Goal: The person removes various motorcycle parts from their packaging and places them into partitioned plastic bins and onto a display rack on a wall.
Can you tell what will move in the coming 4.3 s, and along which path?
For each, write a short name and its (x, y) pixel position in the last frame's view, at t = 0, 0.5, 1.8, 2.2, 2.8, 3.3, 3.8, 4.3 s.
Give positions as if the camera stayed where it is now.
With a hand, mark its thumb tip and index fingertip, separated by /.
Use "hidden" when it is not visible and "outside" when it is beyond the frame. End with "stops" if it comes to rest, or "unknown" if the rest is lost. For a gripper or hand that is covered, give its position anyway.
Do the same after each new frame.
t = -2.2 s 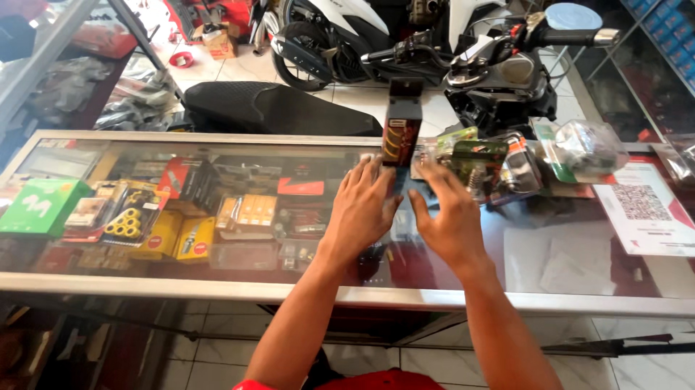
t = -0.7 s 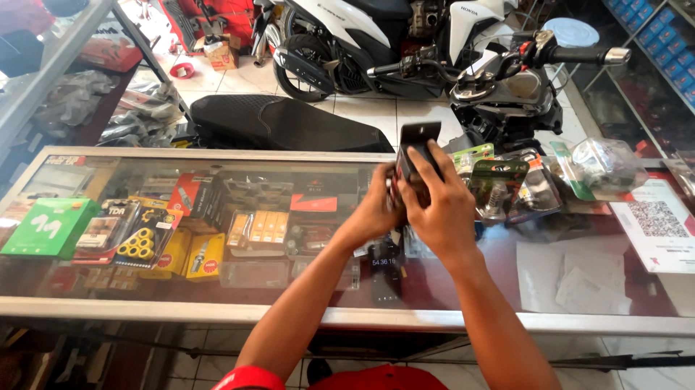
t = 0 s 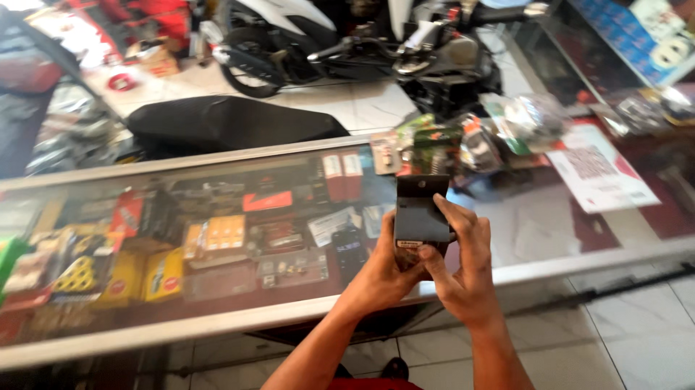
black box with yellow spring picture: (421, 222) (531, 312) outside hidden hidden hidden hidden hidden
left hand: (429, 260)/(408, 215) (515, 352)/(518, 298) outside outside unknown
right hand: (415, 246)/(437, 197) (508, 321)/(548, 296) outside unknown

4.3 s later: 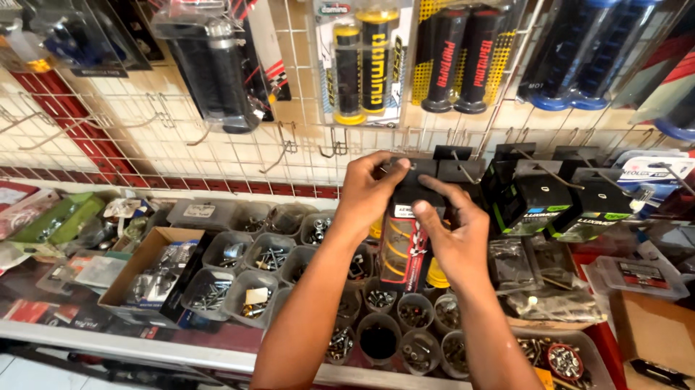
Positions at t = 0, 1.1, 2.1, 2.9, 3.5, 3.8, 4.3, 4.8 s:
black box with yellow spring picture: (408, 225) (407, 219) (406, 220) (393, 204) (395, 177) (397, 177) (400, 174) (393, 190)
left hand: (407, 162)/(408, 164) (412, 158)/(416, 156) (403, 155)/(405, 163) (398, 157)/(395, 156) (382, 147)/(379, 134) (388, 158)/(392, 142) stops
right hand: (415, 204)/(422, 180) (410, 201)/(426, 175) (406, 197)/(418, 174) (396, 196)/(415, 171) (370, 208)/(387, 169) (375, 203)/(395, 157) (366, 197)/(403, 155) (379, 238)/(405, 209)

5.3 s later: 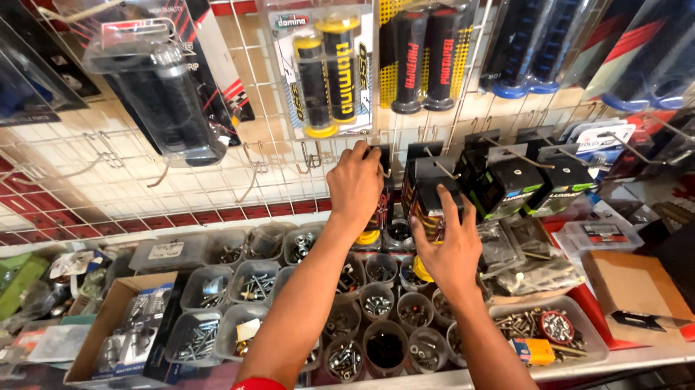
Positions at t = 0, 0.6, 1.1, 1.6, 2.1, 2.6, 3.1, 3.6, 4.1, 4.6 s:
black and green Luximos box: (507, 184) (507, 184) (530, 181) (574, 183) (573, 182) (574, 181) (577, 183) (577, 177) (561, 180) (556, 183)
left hand: (375, 166)/(376, 149) (399, 185)/(380, 151) (419, 196)/(388, 155) (564, 232)/(552, 199) (601, 185)/(557, 157) (591, 188)/(557, 164) (592, 188)/(558, 169) (588, 191)/(557, 168) (553, 214)/(520, 173) (526, 233)/(495, 189)
right hand: (414, 219)/(443, 184) (501, 198)/(548, 171) (508, 205)/(543, 173) (575, 198)/(611, 167) (609, 198)/(643, 163) (596, 202)/(629, 166) (596, 206)/(629, 169) (599, 215)/(600, 185) (570, 225)/(577, 194) (529, 207)/(597, 168)

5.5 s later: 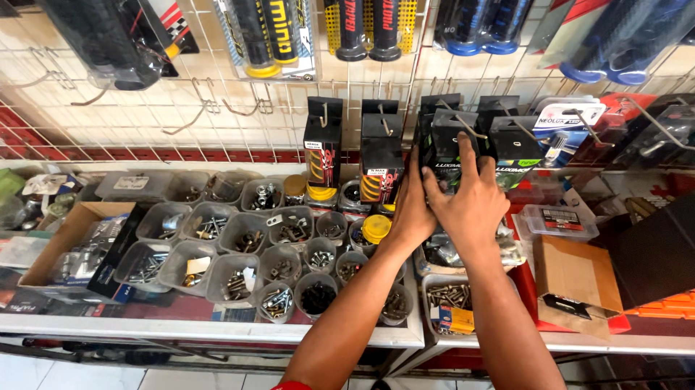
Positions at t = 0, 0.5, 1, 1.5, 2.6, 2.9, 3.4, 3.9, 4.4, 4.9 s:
black and green Luximos box: (453, 148) (453, 151) (454, 151) (453, 154) (389, 185) hidden hidden hidden hidden hidden
left hand: (441, 191)/(411, 146) (432, 182)/(428, 163) (431, 185)/(427, 162) (435, 209)/(427, 180) (226, 333)/(194, 303) (182, 367)/(141, 344) outside outside outside outside
right hand: (426, 171)/(464, 133) (432, 175)/(463, 133) (428, 181)/(466, 131) (428, 186)/(470, 136) (241, 331)/(249, 291) (182, 355)/(181, 313) outside/(123, 360) outside outside outside

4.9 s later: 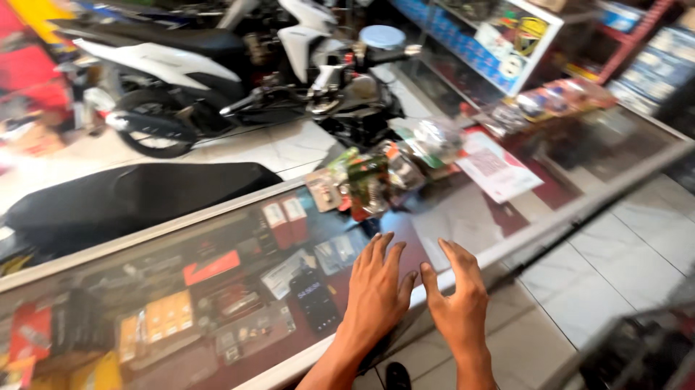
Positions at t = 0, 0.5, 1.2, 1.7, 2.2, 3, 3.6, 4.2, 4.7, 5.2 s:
small bulb blister pack: (323, 190) (323, 190) hidden hidden hidden (289, 217) (298, 217) (330, 245) (414, 287) (548, 322)
dark green and orange blister pack: (369, 184) (369, 184) (369, 184) (369, 184) (369, 184) (352, 193) (371, 199) stops
left hand: (412, 274)/(401, 241) (338, 255)/(319, 227) (303, 212)/(286, 170) (309, 203)/(299, 169) (301, 224)/(292, 187) (299, 238)/(285, 198) (296, 228)/(280, 194) (322, 230)/(322, 227) (410, 271)/(410, 272) (552, 297)/(545, 301)
right hand: (425, 265)/(442, 241) (345, 250)/(346, 223) (303, 227)/(288, 188) (295, 229)/(284, 192) (290, 238)/(283, 197) (320, 196)/(316, 174) (298, 220)/(289, 200) (341, 248)/(336, 228) (425, 285)/(419, 283) (560, 308)/(556, 306)

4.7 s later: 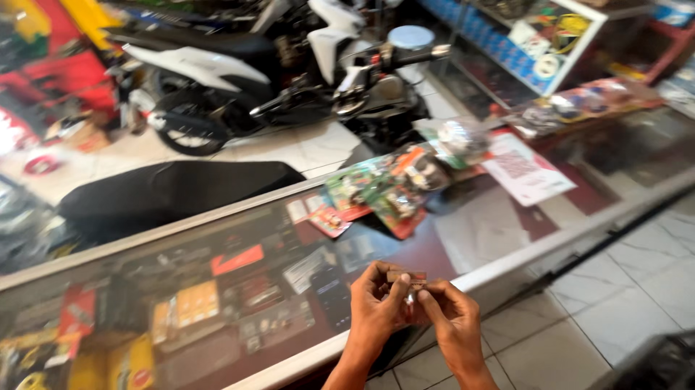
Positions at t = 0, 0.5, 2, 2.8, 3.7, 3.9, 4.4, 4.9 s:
small bulb blister pack: (409, 295) (549, 345) outside hidden hidden hidden hidden hidden
left hand: (405, 276)/(405, 278) (557, 318)/(550, 322) outside unknown
right hand: (422, 294)/(416, 292) (567, 332)/(563, 330) outside unknown

